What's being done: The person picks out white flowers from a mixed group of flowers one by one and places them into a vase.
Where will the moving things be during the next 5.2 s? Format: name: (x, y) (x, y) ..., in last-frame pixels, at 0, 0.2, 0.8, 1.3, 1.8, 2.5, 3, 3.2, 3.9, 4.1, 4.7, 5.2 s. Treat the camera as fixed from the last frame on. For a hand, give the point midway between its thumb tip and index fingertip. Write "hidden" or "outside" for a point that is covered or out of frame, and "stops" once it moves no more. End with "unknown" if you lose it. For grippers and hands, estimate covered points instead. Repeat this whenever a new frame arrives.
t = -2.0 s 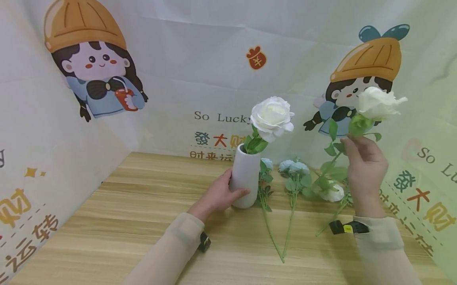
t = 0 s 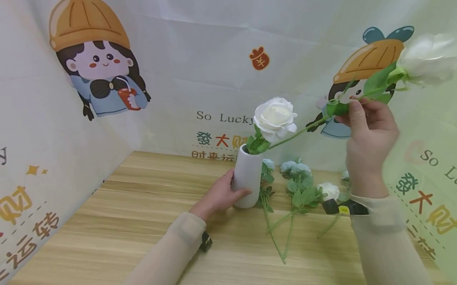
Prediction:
white rose with dark green leaves: (408, 70) (390, 70) (319, 87) (281, 97) (251, 108) stops
right hand: (337, 105) (323, 107) (280, 122) (258, 136) (249, 148) (252, 149) (275, 161) (284, 168) (308, 191) (304, 194) (299, 196) (299, 198)

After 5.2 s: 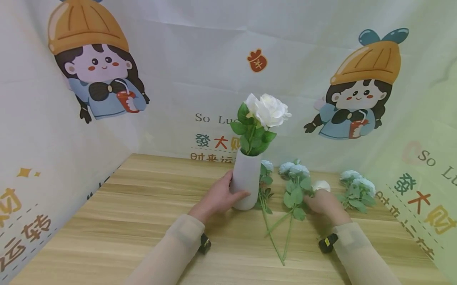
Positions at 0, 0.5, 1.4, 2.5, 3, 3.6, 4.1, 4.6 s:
white rose with light green leaves: (321, 187) (322, 188) (323, 160) (338, 131) (364, 126) (388, 118) (366, 117) (330, 109)
right hand: (298, 199) (297, 199) (302, 176) (310, 151) (321, 144) (333, 131) (317, 129) (293, 126)

